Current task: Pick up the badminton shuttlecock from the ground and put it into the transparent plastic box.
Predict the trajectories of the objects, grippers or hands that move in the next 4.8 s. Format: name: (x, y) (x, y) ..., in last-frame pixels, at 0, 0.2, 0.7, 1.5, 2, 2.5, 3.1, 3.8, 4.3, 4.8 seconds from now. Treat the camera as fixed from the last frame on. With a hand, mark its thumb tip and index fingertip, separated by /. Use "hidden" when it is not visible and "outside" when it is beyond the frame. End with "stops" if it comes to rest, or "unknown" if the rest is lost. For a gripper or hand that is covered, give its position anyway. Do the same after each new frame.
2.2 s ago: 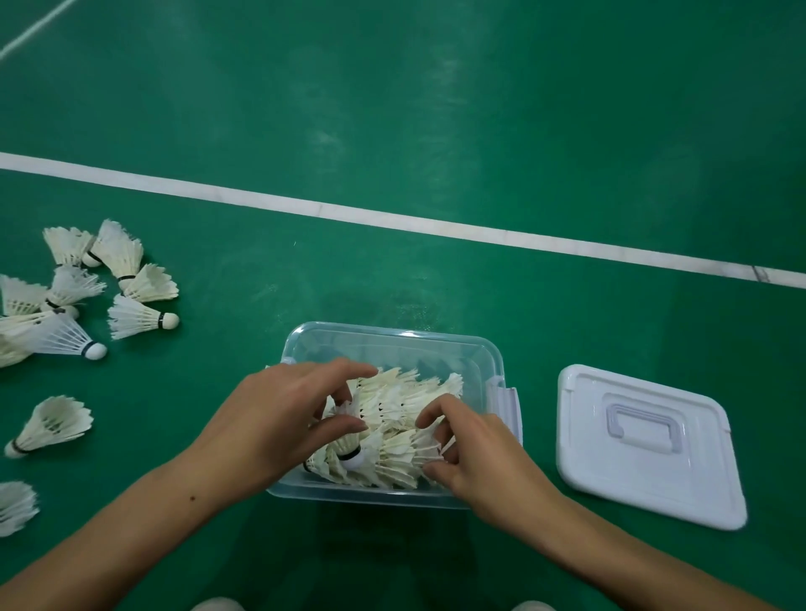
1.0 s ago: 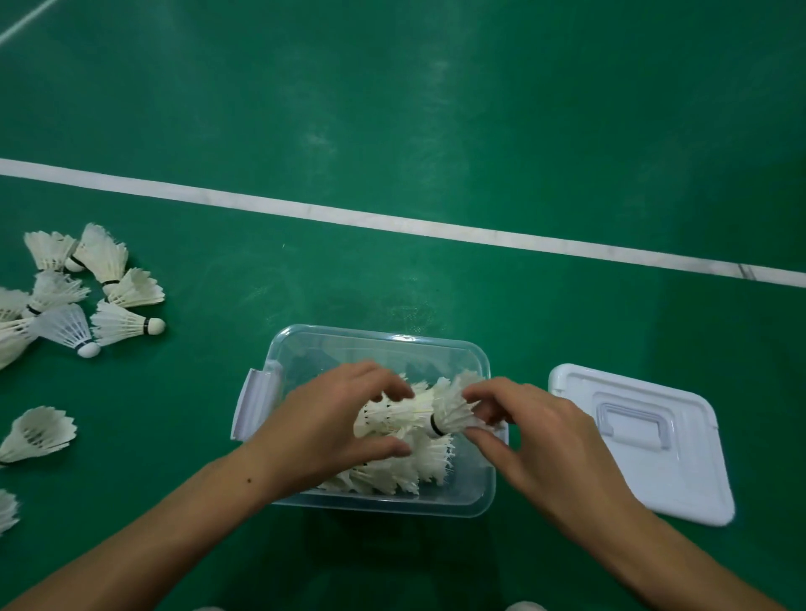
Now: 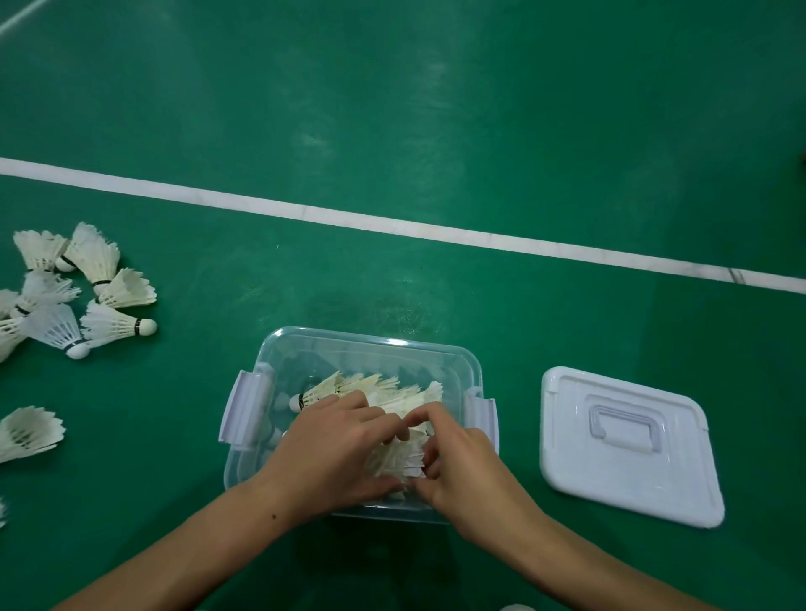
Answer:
white feather shuttlecock: (26, 433) (26, 433) (26, 433) (26, 433) (8, 441) (42, 403) (201, 343) (319, 377) (305, 377) hidden
frayed white shuttlecock: outside outside outside outside outside outside outside (202, 406) (235, 411) (268, 424)
cream feather shuttlecock: hidden hidden outside outside outside outside outside (200, 355) (238, 361) (300, 370)
left hand: (403, 489)/(400, 440) (405, 489)/(404, 431) (411, 446)/(399, 397) outside outside outside outside (204, 455)/(197, 389) (240, 452)/(240, 386) (268, 466)/(288, 399)
right hand: (412, 478)/(403, 422) (419, 484)/(409, 411) (430, 403)/(435, 366) (23, 437)/(35, 395) outside (24, 401)/(2, 371) (197, 351)/(179, 308) (321, 386)/(332, 368) (295, 386)/(313, 368) (315, 361)/(311, 323)

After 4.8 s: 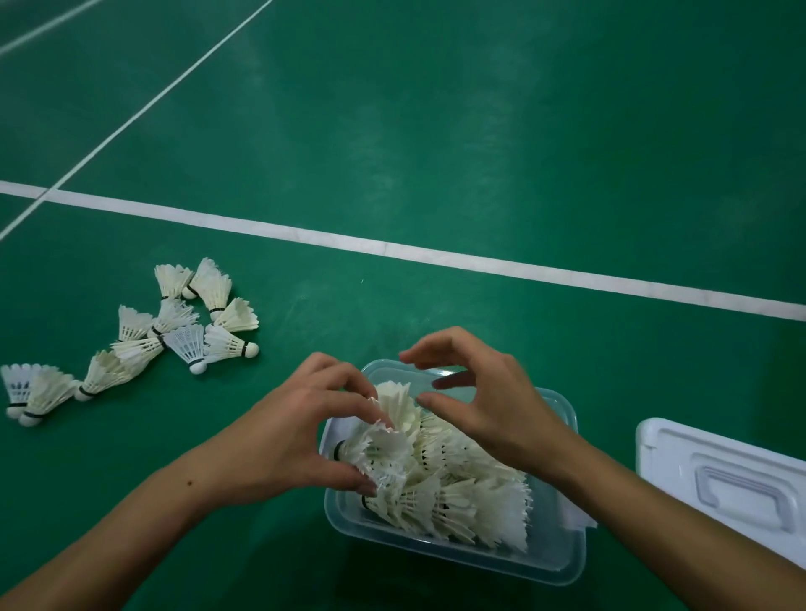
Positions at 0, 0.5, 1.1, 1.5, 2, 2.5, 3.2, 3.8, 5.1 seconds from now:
frayed white shuttlecock: (374, 454) (373, 437) (366, 430) (367, 411) (416, 399) (430, 409) (425, 411) hidden hidden
cream feather shuttlecock: (394, 402) (430, 399) (403, 406) hidden hidden hidden hidden hidden hidden
white feather shuttlecock: (228, 345) (228, 345) (228, 345) (228, 345) (228, 345) (228, 345) (228, 345) (228, 345) (252, 340)
bluish white shuttlecock: (188, 346) (188, 346) (188, 346) (188, 346) (188, 346) (188, 346) (188, 346) (188, 346) (202, 358)
cream feather shuttlecock: (139, 352) (139, 352) (139, 352) (139, 352) (139, 352) (139, 352) (139, 352) (139, 352) (189, 344)
left hand: (379, 496)/(393, 430) (376, 477)/(384, 412) (374, 467)/(376, 406) (384, 442)/(380, 385) (432, 431)/(426, 370) (405, 438)/(406, 394) (415, 435)/(416, 388) (230, 373)/(219, 365) (206, 348)/(195, 352)
right hand: (417, 395)/(415, 359) (450, 416)/(448, 390) (418, 418)/(418, 420) (416, 426)/(416, 405) (433, 430)/(435, 418) (447, 426)/(450, 429) (448, 422)/(452, 398) (280, 360)/(291, 346) (250, 338)/(251, 333)

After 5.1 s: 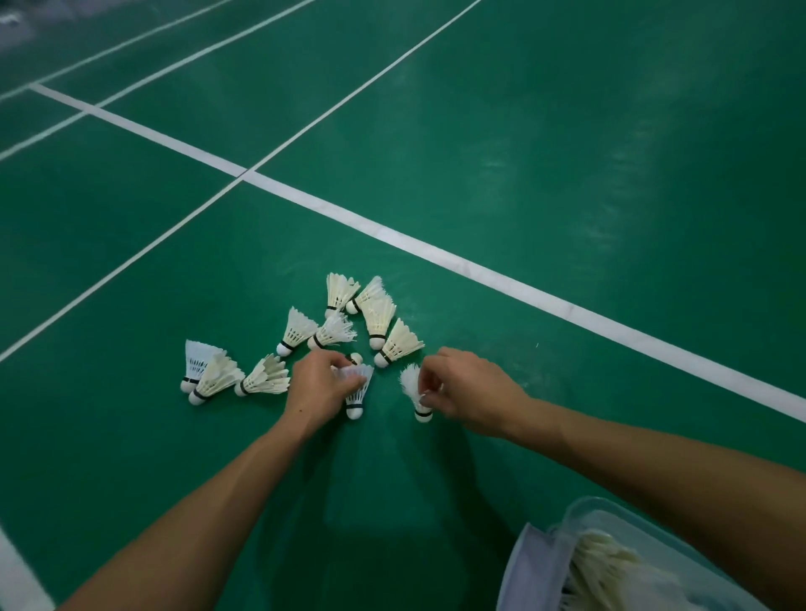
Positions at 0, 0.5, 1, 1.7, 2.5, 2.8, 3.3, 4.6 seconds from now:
white feather shuttlecock: (417, 391) (611, 465) outside outside hidden hidden hidden hidden
bluish white shuttlecock: (356, 388) (497, 496) outside outside outside outside outside outside
cream feather shuttlecock: (344, 365) (484, 441) (696, 603) (676, 591) outside outside outside outside
left hand: (363, 380)/(352, 381) (501, 479)/(482, 476) outside outside outside outside outside outside
right hand: (422, 395)/(426, 390) (628, 487)/(641, 483) outside outside outside outside outside outside

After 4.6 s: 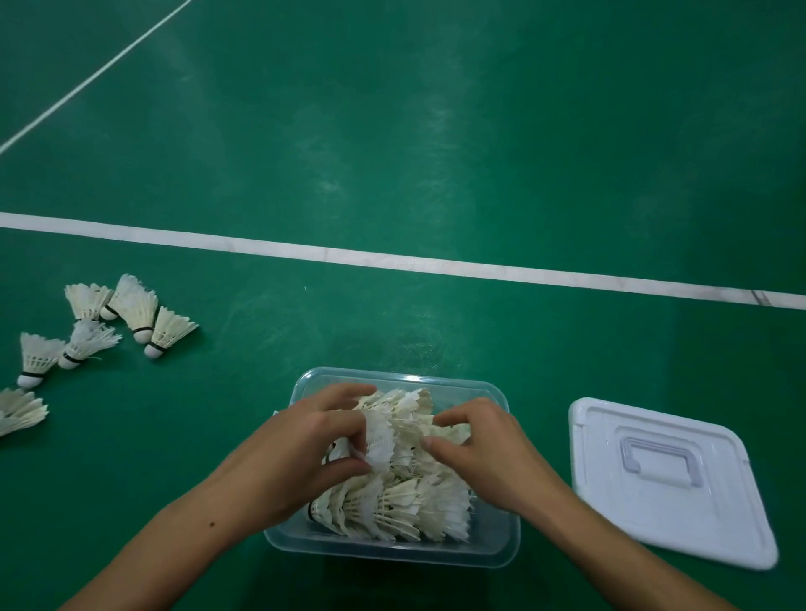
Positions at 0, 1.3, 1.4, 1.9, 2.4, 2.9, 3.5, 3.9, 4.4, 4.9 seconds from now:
bluish white shuttlecock: (370, 441) (429, 410) (428, 410) hidden hidden hidden hidden hidden hidden hidden
cream feather shuttlecock: (170, 331) (170, 331) (170, 331) (170, 331) (170, 331) (161, 330) (197, 340) (309, 310) (473, 387) (453, 402)
cream feather shuttlecock: (141, 314) (141, 314) (141, 314) (141, 314) (141, 314) (141, 314) (135, 332) (171, 326) (326, 409) (385, 434)
frayed white shuttlecock: (122, 294) (122, 294) (122, 294) (122, 294) (122, 294) (122, 294) (143, 297) (160, 300) (315, 363) (375, 388)
left hand: (376, 467)/(356, 460) (385, 433)/(388, 404) (387, 431)/(390, 399) (363, 396)/(352, 371) (158, 376)/(145, 369) (125, 305)/(102, 282) (152, 330)/(120, 323) (179, 332)/(156, 309) (335, 431)/(322, 397) (395, 453)/(376, 423)
right hand: (417, 436)/(430, 414) (432, 419)/(440, 425) (427, 420)/(439, 427) (409, 392)/(422, 381) (225, 343)/(242, 328) (157, 329)/(167, 301) (199, 334)/(187, 307) (314, 313)/(307, 282) (486, 400)/(491, 363) (463, 418)/(470, 376)

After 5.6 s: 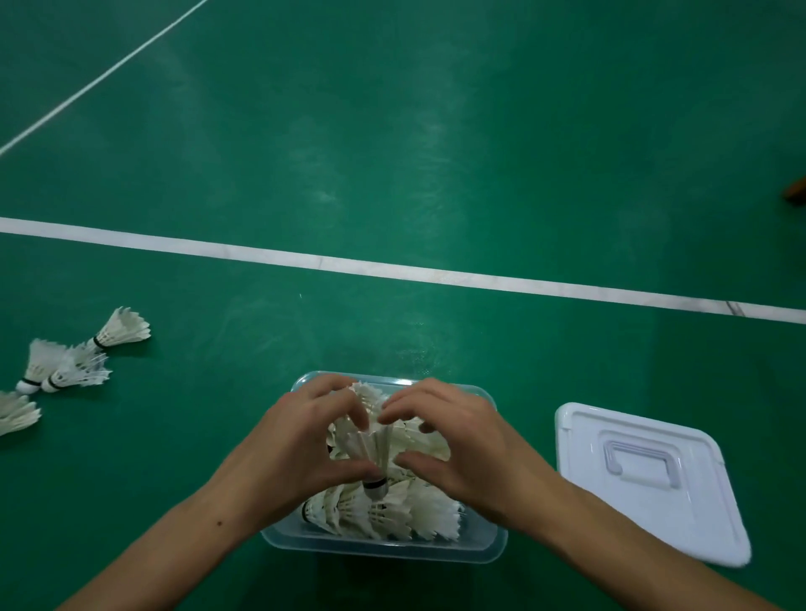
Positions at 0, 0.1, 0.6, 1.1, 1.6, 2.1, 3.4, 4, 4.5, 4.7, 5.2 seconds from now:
cream feather shuttlecock: (370, 456) (362, 452) (365, 431) (338, 454) (326, 453) hidden hidden hidden hidden hidden hidden
frayed white shuttlecock: (360, 398) (350, 393) (288, 357) (273, 379) (285, 417) (343, 424) (340, 456) hidden hidden hidden hidden
cream feather shuttlecock: (121, 329) (121, 329) (121, 329) (121, 329) (121, 329) (121, 329) (121, 329) (121, 329) (121, 329) (141, 337) (217, 321)
frayed white shuttlecock: (78, 370) (78, 370) (78, 370) (78, 370) (78, 370) (78, 370) (78, 370) (78, 370) (78, 370) (75, 374) (121, 357)
white feather shuttlecock: (42, 364) (42, 364) (42, 364) (42, 364) (42, 364) (42, 364) (42, 364) (42, 364) (69, 356) (81, 353) (113, 344)
left hand: (384, 480)/(365, 436) (379, 477)/(359, 428) (318, 433)/(307, 360) (295, 413)/(282, 398) (293, 453)/(274, 389) (333, 470)/(357, 389) (339, 465)/(339, 404) (122, 412)/(106, 394) (69, 388)/(77, 339) (76, 395)/(84, 367) (117, 384)/(100, 372)
right hand: (395, 461)/(383, 418) (383, 452)/(373, 417) (385, 442)/(394, 431) (325, 476)/(340, 474) (305, 476)/(323, 457) (357, 449)/(353, 437) (379, 439)/(379, 421) (180, 381)/(196, 360) (122, 339)/(114, 322) (119, 340)/(100, 328) (198, 318)/(180, 309)

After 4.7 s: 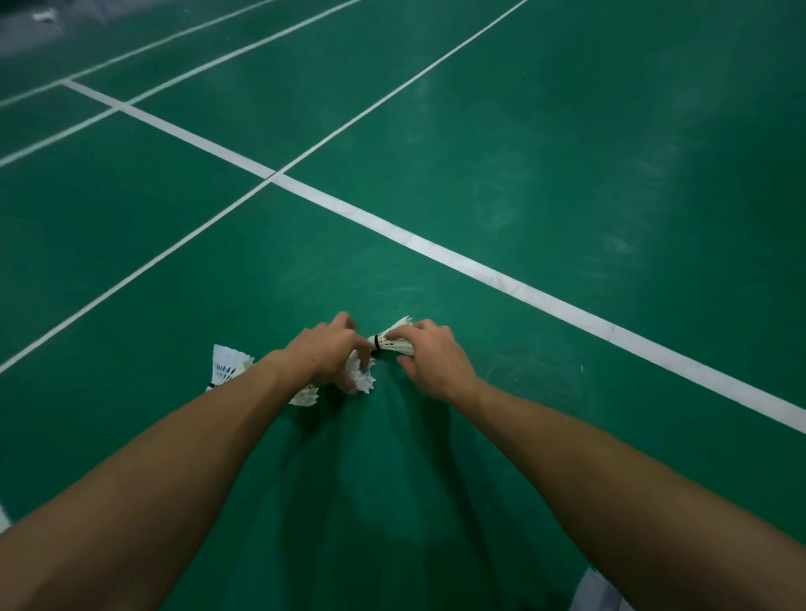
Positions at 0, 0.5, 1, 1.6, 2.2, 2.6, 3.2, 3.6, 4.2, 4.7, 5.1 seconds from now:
cream feather shuttlecock: (394, 339) (496, 369) outside outside outside hidden hidden hidden hidden hidden hidden
frayed white shuttlecock: (358, 372) (428, 396) outside outside outside outside outside outside outside outside outside
white feather shuttlecock: (375, 359) (408, 365) outside outside outside outside outside outside outside outside outside
left hand: (354, 394)/(366, 367) (414, 422)/(412, 410) outside outside outside outside outside outside outside outside outside
right hand: (403, 355)/(389, 335) (519, 387)/(505, 370) outside outside outside outside outside outside outside outside outside

